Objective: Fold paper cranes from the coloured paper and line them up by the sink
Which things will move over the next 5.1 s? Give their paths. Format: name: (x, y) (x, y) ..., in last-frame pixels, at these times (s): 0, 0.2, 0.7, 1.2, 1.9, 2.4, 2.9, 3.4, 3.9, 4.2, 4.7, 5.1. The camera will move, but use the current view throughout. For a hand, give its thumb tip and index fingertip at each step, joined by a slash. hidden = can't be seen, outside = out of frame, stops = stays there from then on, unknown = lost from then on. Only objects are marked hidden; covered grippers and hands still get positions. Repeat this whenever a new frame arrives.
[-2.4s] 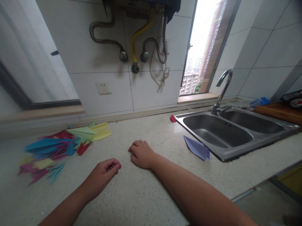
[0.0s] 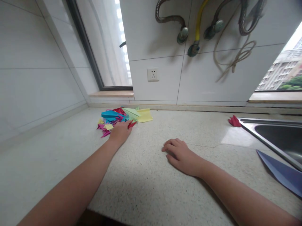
red paper crane: (131, 125) (132, 126) (157, 132) (165, 140) (164, 141) (164, 141) (168, 148) (169, 152) (166, 152) (167, 151) (167, 145) (166, 145)
left hand: (132, 127)/(131, 121) (131, 126)/(132, 123) (154, 134)/(153, 130) (162, 142)/(162, 139) (162, 146)/(159, 143) (165, 149)/(166, 147) (168, 154)/(168, 158) (169, 154)/(168, 160) (166, 151)/(165, 158) (168, 151)/(166, 157) (166, 149)/(165, 154) (163, 146)/(161, 146)
right hand: (170, 156)/(164, 152) (170, 156)/(164, 152) (170, 148)/(167, 145) (168, 145)/(167, 143) (167, 147)/(167, 146) (167, 147)/(168, 148) (169, 143)/(168, 148) (168, 145)/(171, 152) (168, 146)/(168, 152) (169, 144)/(166, 149) stops

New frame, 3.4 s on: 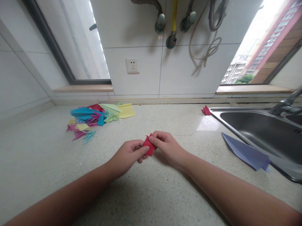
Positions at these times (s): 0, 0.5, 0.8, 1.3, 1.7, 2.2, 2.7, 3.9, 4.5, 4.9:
red paper crane: (150, 145) (147, 145) (147, 144) (147, 139) (147, 138) (148, 141) (146, 139) (147, 144) (147, 144) (145, 147)
left hand: (149, 147)/(150, 153) (147, 145)/(146, 152) (148, 145)/(147, 151) (147, 143)/(147, 148) (144, 140)/(142, 141) (148, 147)/(144, 147) (143, 140)/(140, 141) (146, 143)/(144, 140) (143, 139)/(142, 141) (142, 139)/(141, 145)
right hand: (148, 138)/(152, 145) (148, 139)/(149, 145) (149, 137)/(147, 143) (148, 138)/(147, 139) (148, 139)/(147, 141) (147, 142)/(149, 146) (148, 139)/(147, 142) (146, 143)/(149, 142) (146, 143)/(147, 144) (145, 146)/(145, 147)

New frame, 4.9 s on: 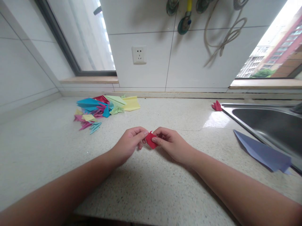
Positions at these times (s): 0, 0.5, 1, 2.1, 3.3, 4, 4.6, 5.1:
red paper crane: (151, 140) (151, 137) (152, 134) (150, 129) (156, 120) (211, 101) (214, 104) (212, 105)
left hand: (149, 132)/(148, 138) (145, 127)/(146, 131) (153, 137)/(153, 137) (149, 133)/(149, 134) (154, 123)/(150, 124) (207, 104)/(203, 106) (210, 107)/(205, 108) (211, 109)/(209, 104)
right hand: (152, 139)/(151, 140) (153, 140)/(153, 138) (154, 143)/(153, 136) (156, 130)/(157, 135) (174, 129)/(173, 130) (217, 110)/(213, 115) (218, 109)/(212, 113) (216, 107)/(211, 112)

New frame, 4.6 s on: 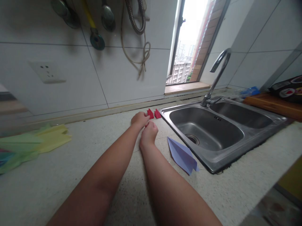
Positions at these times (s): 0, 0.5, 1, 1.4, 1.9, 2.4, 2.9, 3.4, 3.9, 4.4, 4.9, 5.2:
light blue paper crane: outside outside outside outside outside outside outside outside outside (68, 175) (90, 154) (88, 156)
left hand: (149, 117)/(147, 118) (151, 118)/(150, 113) (152, 119)/(152, 117) (152, 120)/(148, 112) (149, 113)/(143, 111) (126, 138)/(129, 133) (54, 186)/(63, 170) outside outside (45, 174)/(60, 172) (65, 169)/(77, 156) (74, 171)/(80, 159)
right hand: (149, 122)/(147, 126) (147, 120)/(145, 126) (146, 121)/(144, 126) (146, 122)/(143, 126) (145, 121)/(142, 126) (141, 122)/(140, 126) (113, 136)/(117, 143) (108, 141)/(115, 147) (108, 142)/(115, 148) (84, 172)/(79, 154) (81, 165)/(86, 159) (80, 168)/(84, 162)

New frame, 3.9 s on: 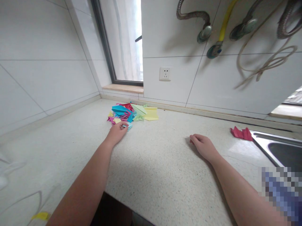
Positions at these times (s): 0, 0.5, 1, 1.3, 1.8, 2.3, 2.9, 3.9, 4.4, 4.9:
light blue paper crane: (126, 126) (172, 142) (179, 137) (178, 138) (173, 139) (174, 140) (174, 138) (176, 140) (175, 140) (176, 143)
left hand: (128, 128)/(127, 126) (171, 135)/(171, 138) (172, 138)/(173, 134) (176, 142)/(174, 137) (173, 141)/(172, 135) (174, 141)/(172, 139) (175, 140)/(171, 138) (175, 142)/(174, 141) (174, 142)/(174, 140) (175, 144)/(176, 144)
right hand: (190, 136)/(191, 143) (178, 146)/(179, 134) (178, 141)/(178, 139) (177, 142)/(176, 140) (178, 144)/(178, 140) (179, 145)/(179, 143) (179, 144)/(179, 144) (180, 141)/(180, 141) (178, 142)/(180, 139) (179, 144)/(181, 145)

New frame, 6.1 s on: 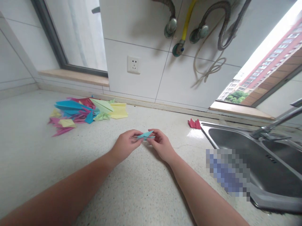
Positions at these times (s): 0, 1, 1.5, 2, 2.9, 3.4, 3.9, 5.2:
left hand: (143, 140)/(143, 135) (145, 143)/(143, 136) (144, 140)/(144, 131) (144, 142)/(143, 134) (146, 143)/(144, 135) (145, 141)/(141, 133) (144, 136)/(140, 141) (141, 134)/(143, 137)
right hand: (148, 139)/(149, 131) (150, 136)/(151, 136) (151, 137)/(151, 136) (151, 137)/(151, 136) (149, 137)/(146, 136) (144, 144)/(144, 140) (145, 140)/(145, 142) (148, 137)/(146, 138)

